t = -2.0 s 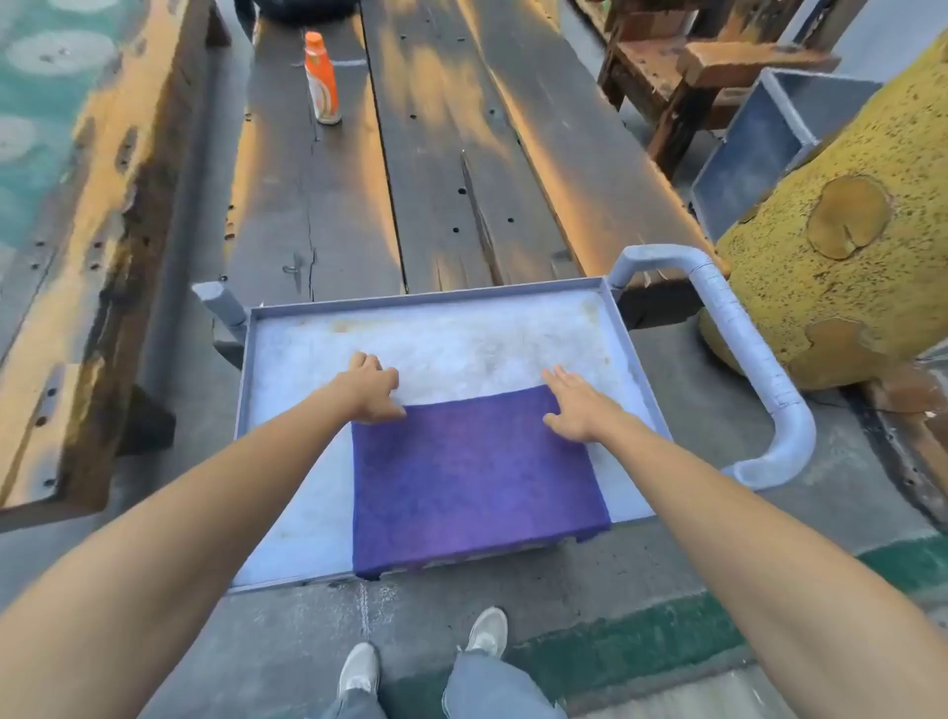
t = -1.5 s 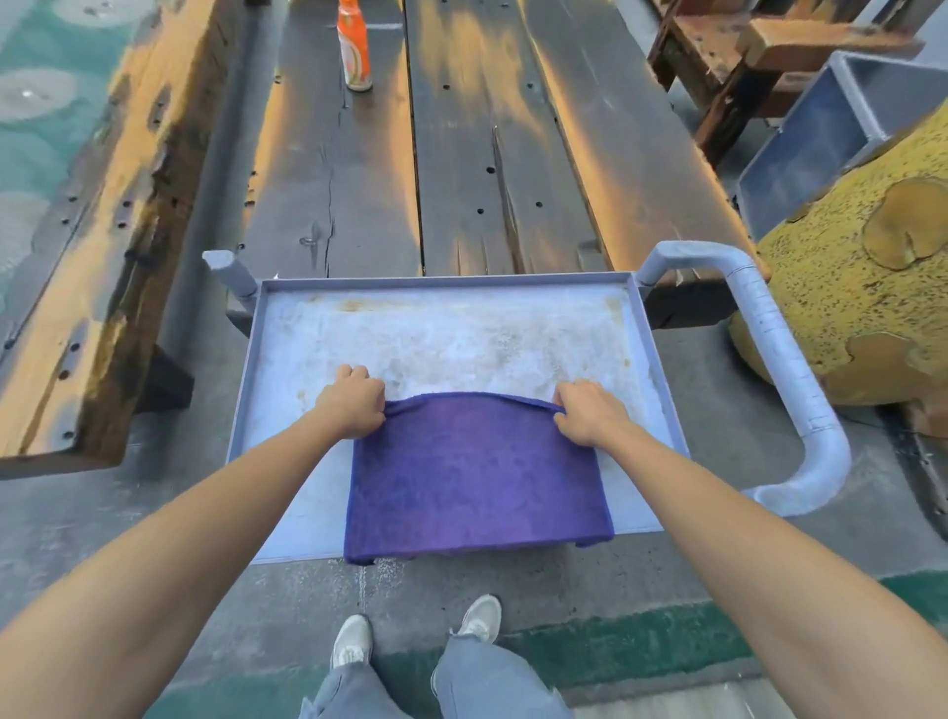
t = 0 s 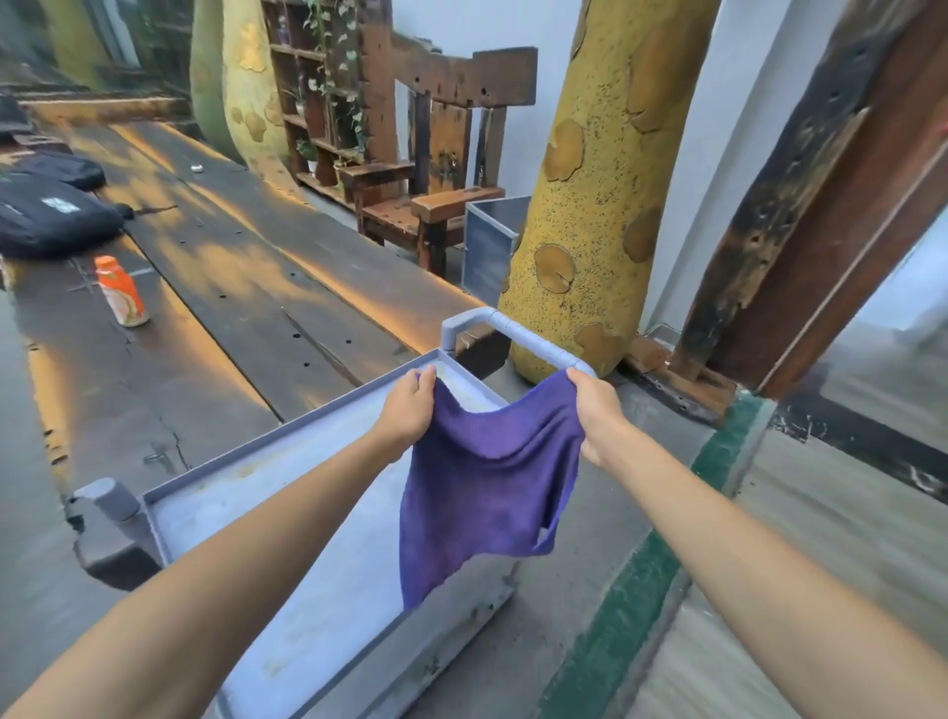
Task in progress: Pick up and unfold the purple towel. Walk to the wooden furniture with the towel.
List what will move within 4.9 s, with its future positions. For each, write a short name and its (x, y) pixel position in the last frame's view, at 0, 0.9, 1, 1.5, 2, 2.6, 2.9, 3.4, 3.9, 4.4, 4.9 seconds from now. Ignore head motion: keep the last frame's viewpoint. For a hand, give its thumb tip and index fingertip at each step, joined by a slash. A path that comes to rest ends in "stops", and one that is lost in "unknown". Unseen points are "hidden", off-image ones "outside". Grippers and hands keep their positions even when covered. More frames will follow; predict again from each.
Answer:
purple towel: (489, 482) (552, 459) (560, 460) (596, 455) (614, 437) (686, 432) (713, 406) (712, 341) (679, 264) (631, 230) (556, 202)
left hand: (429, 365)/(427, 395) (588, 366)/(592, 377) (579, 369)/(585, 374) (628, 377)/(614, 354) (640, 366)/(660, 360) (670, 366)/(701, 372) (678, 337)/(696, 337) (680, 283)/(685, 287) (646, 229)/(649, 232) (594, 215)/(607, 204) (526, 194)/(527, 187)
right hand: (567, 371)/(555, 380) (598, 359)/(590, 363) (607, 359)/(598, 364) (626, 329)/(611, 361) (670, 398)/(647, 358) (742, 437)/(760, 438) (764, 392)/(768, 377) (756, 300)/(754, 307) (706, 238)/(706, 239) (641, 206)/(641, 207) (556, 182)/(558, 183)

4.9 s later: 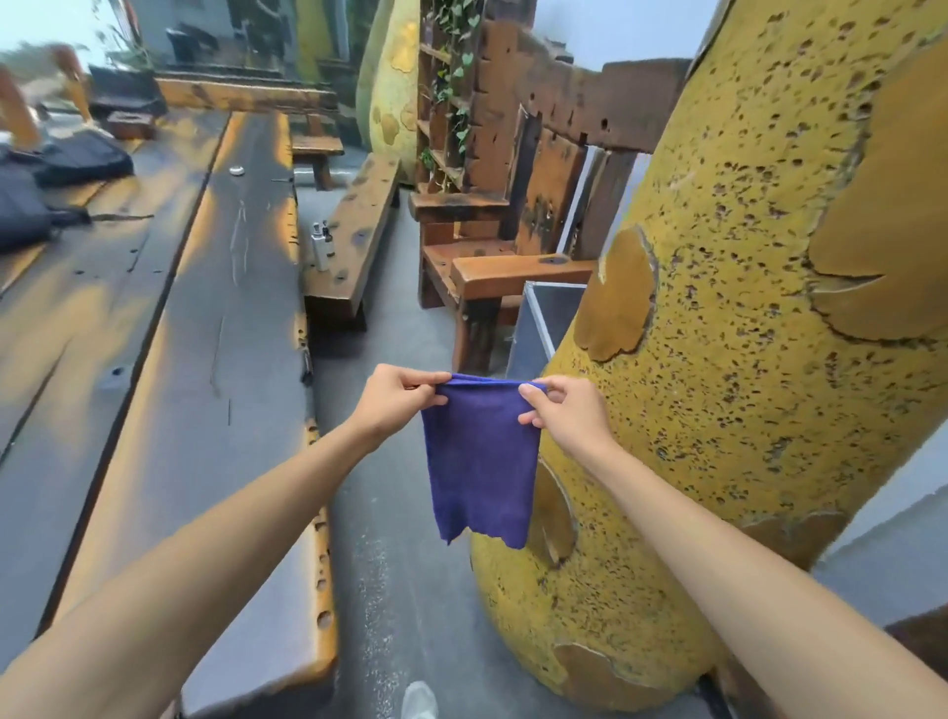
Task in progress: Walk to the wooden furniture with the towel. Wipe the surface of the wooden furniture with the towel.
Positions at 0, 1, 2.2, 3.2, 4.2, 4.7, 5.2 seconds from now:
purple towel: (483, 457) (407, 262) (425, 141) (487, 62) (528, 59) stops
left hand: (437, 399)/(450, 381) (376, 232)/(379, 230) (416, 119)/(418, 118) (484, 31)/(487, 28) (541, 22)/(544, 36) (538, 20)/(535, 38) (542, 23)/(546, 43)
right hand: (524, 390)/(523, 397) (430, 229)/(428, 228) (449, 128)/(446, 129) (502, 49)/(500, 37) (530, 28)/(539, 24) (534, 26)/(538, 27) (538, 30)/(542, 37)

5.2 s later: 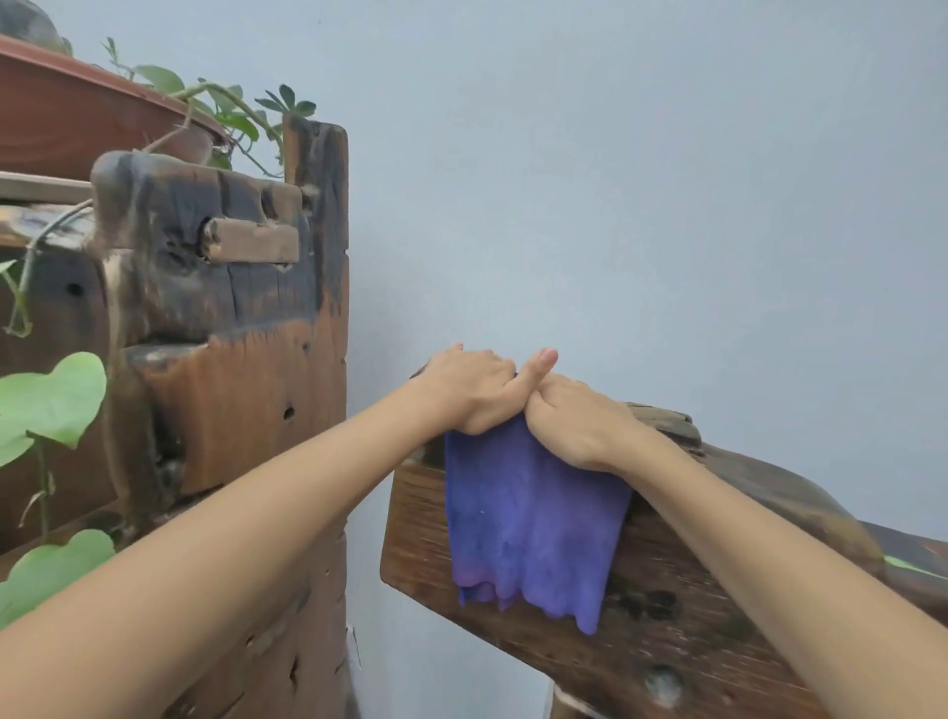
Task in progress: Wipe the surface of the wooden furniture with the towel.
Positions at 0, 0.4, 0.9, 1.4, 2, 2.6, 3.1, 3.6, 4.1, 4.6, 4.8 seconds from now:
purple towel: (530, 514) (503, 470) (544, 517) (533, 477) (581, 532) (601, 495) (651, 543) (645, 549) (660, 519) (713, 595) (713, 596)
left hand: (552, 359)/(514, 396) (515, 327)/(484, 356) (530, 360)/(507, 370) (538, 340)/(513, 350) (571, 397)/(547, 395) (590, 380)/(572, 392) (647, 427)/(629, 393) (664, 414)/(670, 393) (665, 398)/(647, 403) (734, 458)/(717, 423) (740, 459)/(719, 435)
right hand: (529, 384)/(510, 387) (494, 361)/(478, 364) (517, 390)/(499, 363) (540, 371)/(526, 389) (608, 439)/(616, 405) (624, 391)/(601, 404) (686, 444)/(674, 406) (651, 390)/(643, 382) (674, 375)/(650, 389) (738, 445)/(703, 457) (756, 451)/(719, 452)

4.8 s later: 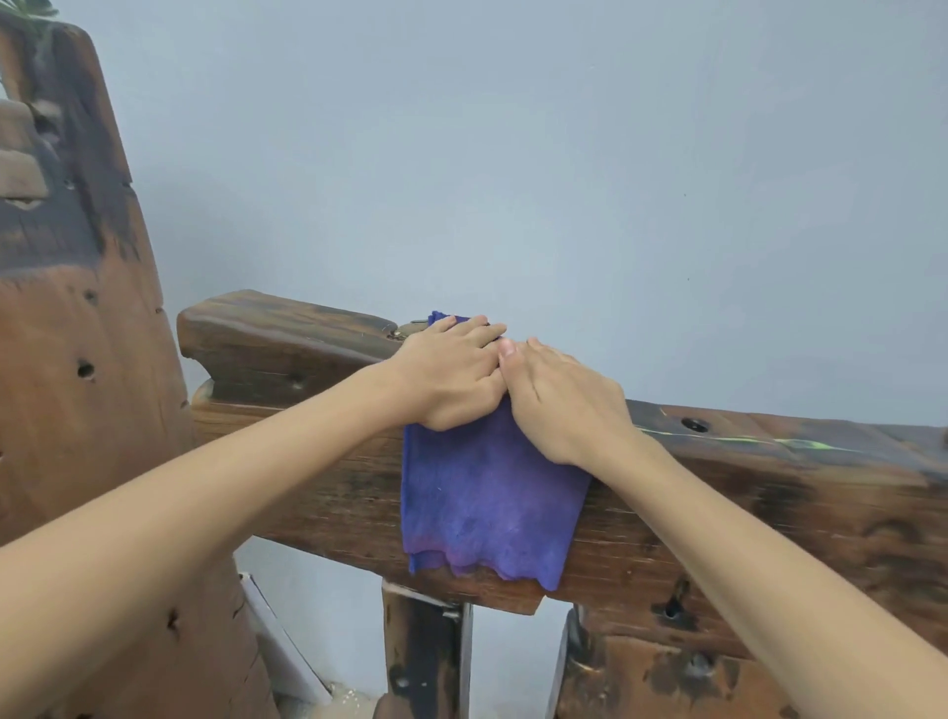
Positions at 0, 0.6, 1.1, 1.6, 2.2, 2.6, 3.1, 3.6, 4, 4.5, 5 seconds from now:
purple towel: (489, 479) (523, 472) (528, 503) (561, 488) (580, 509) (628, 506) (670, 529) (685, 543) (691, 524) (731, 556) (742, 528)
left hand: (504, 357)/(507, 340) (534, 355)/(523, 337) (577, 390)/(565, 352) (592, 369)/(564, 374) (606, 370)/(584, 384) (632, 369)/(591, 385) (721, 408)/(635, 410) (741, 379)/(676, 410) (730, 355)/(687, 400) (805, 384)/(741, 409) (793, 362)/(739, 413)
right hand: (508, 347)/(508, 356) (542, 338)/(524, 345) (589, 403)/(604, 394) (609, 384)/(598, 373) (624, 391)/(610, 380) (623, 392)/(596, 377) (666, 413)/(635, 421) (690, 413)/(652, 416) (689, 410)/(646, 401) (765, 432)/(736, 420) (764, 419)/(723, 407)

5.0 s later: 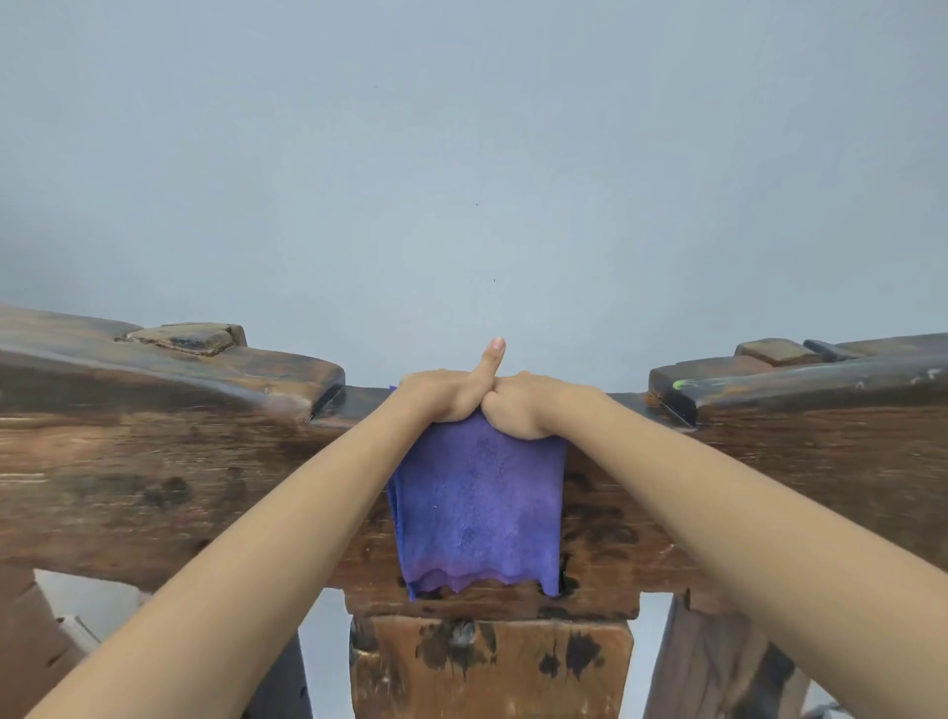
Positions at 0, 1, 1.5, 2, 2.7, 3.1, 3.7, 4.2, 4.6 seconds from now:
purple towel: (480, 497) (528, 501) (533, 515) (539, 519) (535, 530) (543, 506) (543, 508) (699, 426) (731, 407)
left hand: (503, 342)/(496, 394) (567, 348)/(552, 397) (606, 373)/(584, 394) (629, 355)/(613, 398) (624, 398)/(637, 390) (602, 399)/(614, 402) (588, 419)/(562, 402) (670, 294)/(652, 301) (694, 267)/(663, 254)
right hand: (486, 394)/(478, 389) (550, 384)/(560, 400) (599, 402)/(595, 387) (598, 403)/(603, 408) (618, 427)/(628, 403) (632, 435)/(651, 438) (664, 430)/(677, 430) (791, 257)/(797, 268) (816, 231)/(806, 241)

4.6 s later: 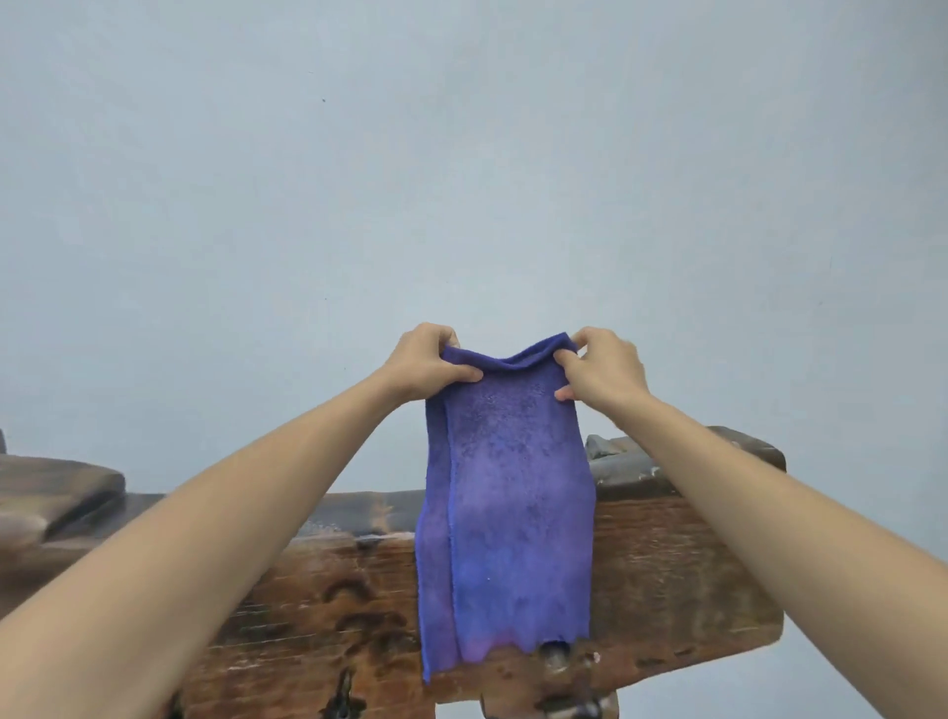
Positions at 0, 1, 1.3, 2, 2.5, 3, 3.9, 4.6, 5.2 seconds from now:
purple towel: (507, 504) (520, 577) (525, 572) (538, 567) (590, 546) (589, 540) (653, 523) (654, 526) (652, 533)
left hand: (476, 376)/(447, 365) (508, 431)/(517, 448) (544, 417)/(553, 453) (587, 430)/(565, 435) (621, 412)/(608, 436) (616, 415)/(610, 424) (693, 389)/(674, 415) (719, 418)/(708, 442) (723, 393)/(726, 435)
right hand: (565, 351)/(562, 357) (519, 469)/(517, 451) (532, 455)/(517, 444) (566, 451)/(553, 443) (596, 438)/(578, 442) (621, 433)/(612, 434) (675, 425)/(650, 419) (740, 438)/(734, 440) (685, 429)/(669, 436)

